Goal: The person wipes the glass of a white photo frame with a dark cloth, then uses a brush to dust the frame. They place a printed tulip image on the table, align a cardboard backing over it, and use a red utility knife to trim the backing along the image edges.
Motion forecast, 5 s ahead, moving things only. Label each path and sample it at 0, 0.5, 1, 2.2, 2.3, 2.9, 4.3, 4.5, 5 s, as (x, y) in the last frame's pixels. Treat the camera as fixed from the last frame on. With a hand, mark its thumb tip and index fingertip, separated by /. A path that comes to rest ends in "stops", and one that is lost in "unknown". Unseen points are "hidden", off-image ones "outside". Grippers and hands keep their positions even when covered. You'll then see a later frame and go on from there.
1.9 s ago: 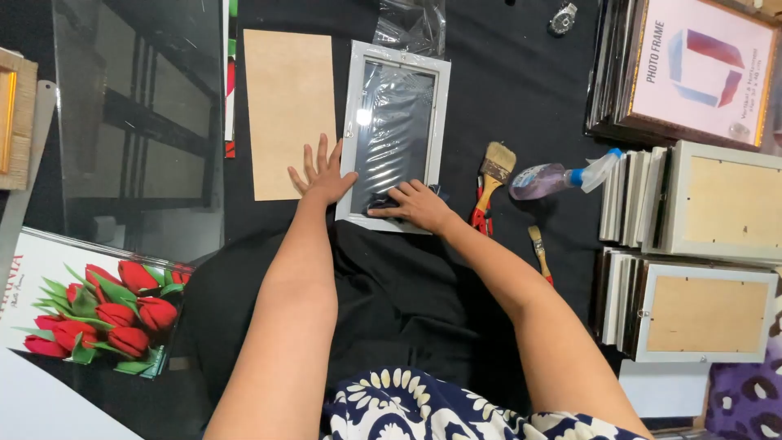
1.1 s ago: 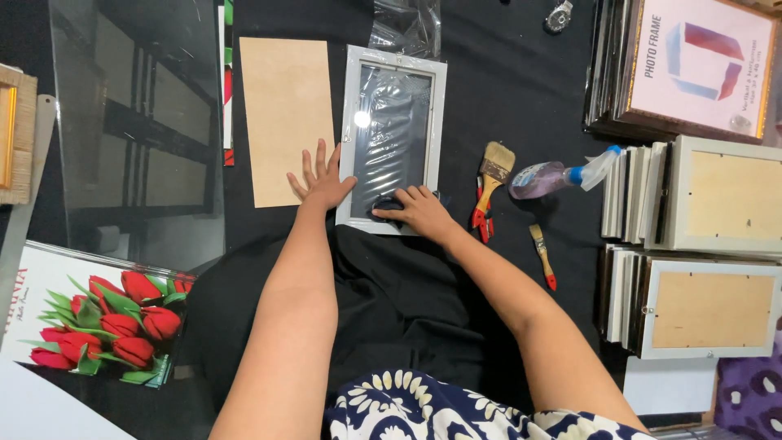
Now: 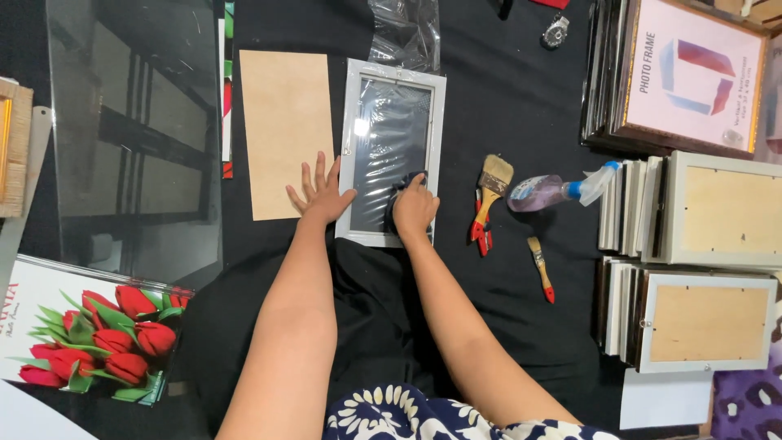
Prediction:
dark blue cloth: (407, 189) (405, 146) (404, 122) (388, 161) (381, 173) (385, 155) (391, 145) (392, 112) (374, 204)
right hand: (408, 190)/(421, 173) (412, 137)/(428, 122) (411, 104)/(434, 90) (372, 153)/(358, 134) (377, 164)/(360, 148) (377, 149)/(360, 133) (395, 139)/(374, 129) (395, 106)/(380, 87) (381, 199)/(379, 174)

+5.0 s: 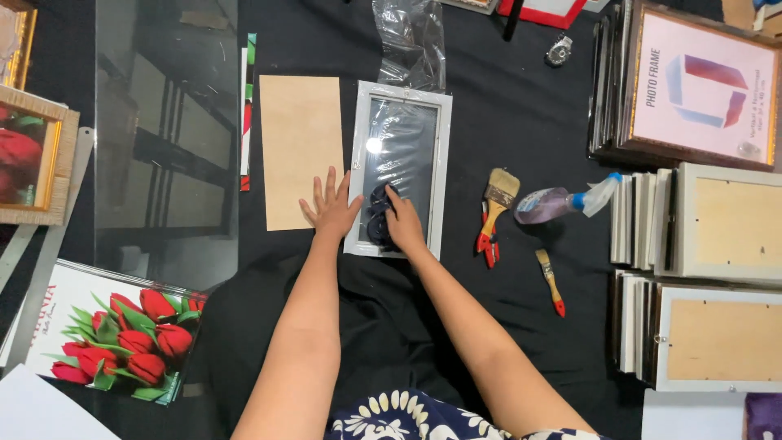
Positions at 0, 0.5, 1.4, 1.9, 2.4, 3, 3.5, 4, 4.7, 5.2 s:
dark blue cloth: (381, 215) (393, 210) (389, 186) (394, 140) (404, 135) (394, 131) (414, 136) stops
left hand: (361, 194)/(348, 172) (401, 228)/(406, 205) (390, 188)/(404, 173) (400, 148)/(408, 131) (414, 135)/(421, 120) (401, 119)/(403, 105) (423, 122)/(432, 111) (422, 128)/(433, 114) (428, 134)/(435, 128) (436, 125)/(438, 122)
right hand: (389, 210)/(386, 186) (433, 222)/(442, 205) (444, 213)/(448, 213) (445, 210)/(452, 209) stops

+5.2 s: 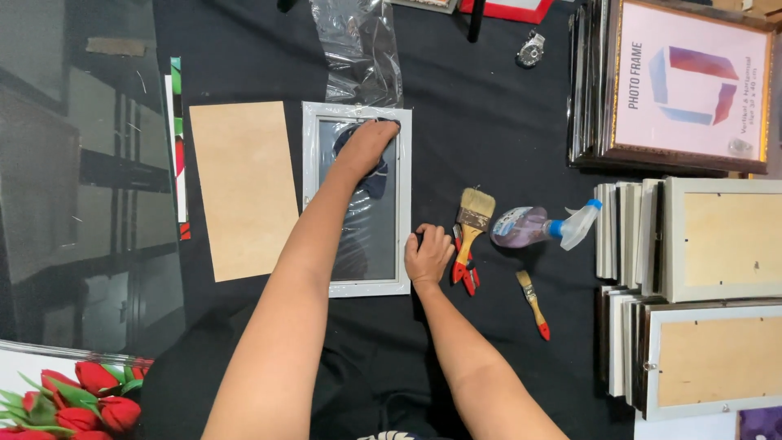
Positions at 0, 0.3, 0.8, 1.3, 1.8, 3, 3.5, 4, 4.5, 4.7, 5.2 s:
dark blue cloth: (369, 154) (363, 194) (367, 182) (368, 196) (365, 207) (364, 210) (373, 227) (362, 267) (363, 270) (335, 266) (350, 262)
left hand: (391, 140)/(394, 136) (382, 183)/(390, 174) (382, 171)/(392, 159) (385, 180)/(396, 165) (380, 190)/(389, 173) (372, 218)/(384, 206) (382, 236)/(393, 232) (364, 276)/(375, 273) (369, 278)/(380, 272) (335, 277)/(342, 272) (359, 274)/(365, 272)

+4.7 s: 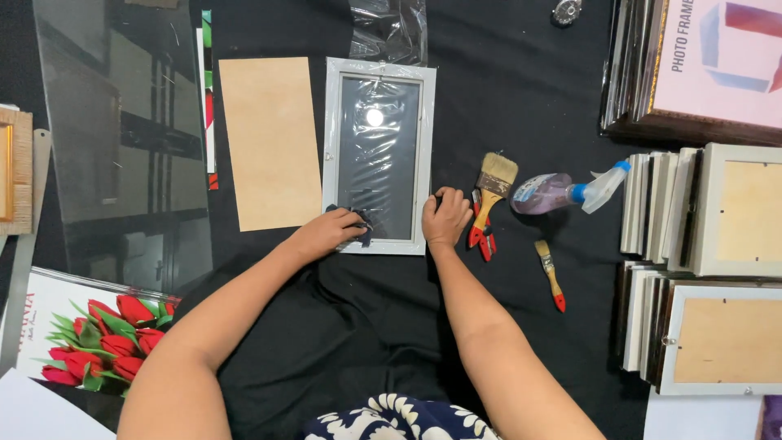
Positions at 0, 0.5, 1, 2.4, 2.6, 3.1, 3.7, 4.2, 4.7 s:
dark blue cloth: (354, 225) (369, 222) (393, 234) (374, 209) (399, 175) (394, 149) (403, 187) (421, 145) (374, 148)
left hand: (354, 235)/(361, 231) (378, 234)/(384, 233) (400, 242)/(403, 242) (368, 210)/(381, 208) (395, 187)/(403, 177) (385, 156)/(399, 147) (393, 199)/(411, 186) (412, 156)/(425, 145) (389, 155)/(384, 167)
right hand: (431, 198)/(440, 198) (431, 198)/(440, 198) (431, 198)/(440, 198) (431, 199)/(441, 197) (432, 200)/(441, 198) (432, 200)/(442, 198) (423, 194)/(429, 171) (429, 188)/(436, 165) (431, 186)/(434, 164)

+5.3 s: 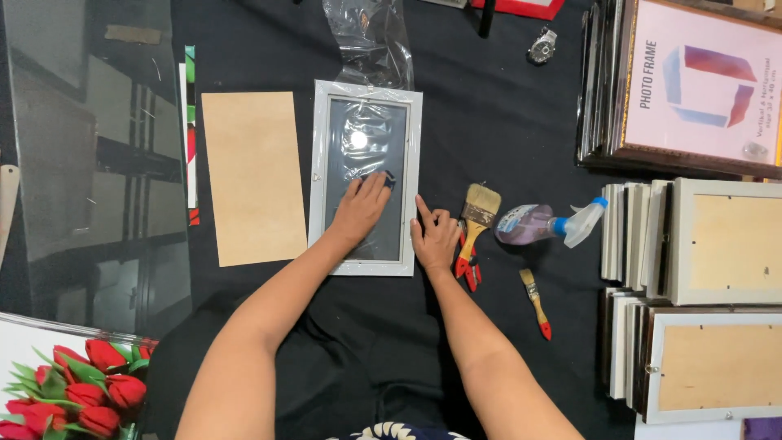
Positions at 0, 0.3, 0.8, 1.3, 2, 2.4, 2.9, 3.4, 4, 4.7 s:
dark blue cloth: (376, 183) (390, 162) (390, 155) (390, 124) (396, 113) (361, 105) (319, 106) (339, 110) (344, 131) (376, 132)
left hand: (385, 193)/(383, 191) (400, 182)/(405, 167) (393, 166)/(406, 156) (391, 140)/(403, 123) (401, 126)/(410, 114) (368, 117)/(369, 105) (323, 113)/(325, 105) (345, 127)/(352, 110) (350, 144)/(356, 130) (379, 145)/(387, 131)

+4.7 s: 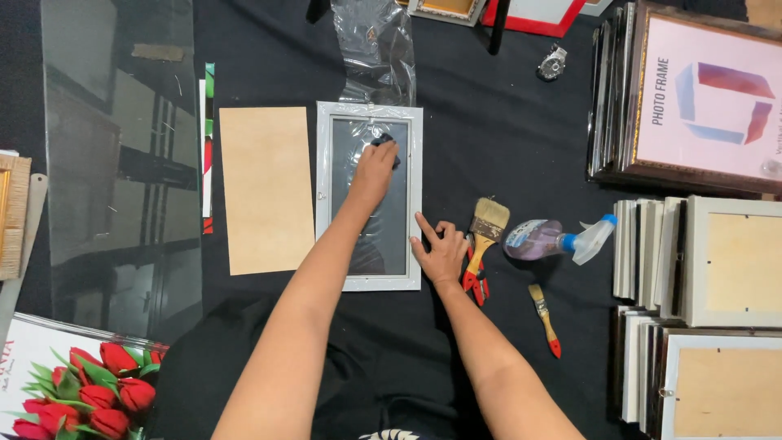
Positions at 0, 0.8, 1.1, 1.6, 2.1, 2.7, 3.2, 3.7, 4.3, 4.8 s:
dark blue cloth: (386, 148) (344, 130) (402, 159) (400, 173) (399, 190) (397, 208) (399, 219) (392, 232) (396, 241) (377, 252)
left hand: (389, 160)/(397, 146) (351, 145)/(357, 132) (402, 169)/(409, 147) (408, 183)/(412, 177) (407, 200)/(411, 193) (401, 220)/(406, 214) (406, 232)/(410, 228) (398, 245)/(403, 241) (398, 256)/(405, 253) (384, 266)/(389, 264)

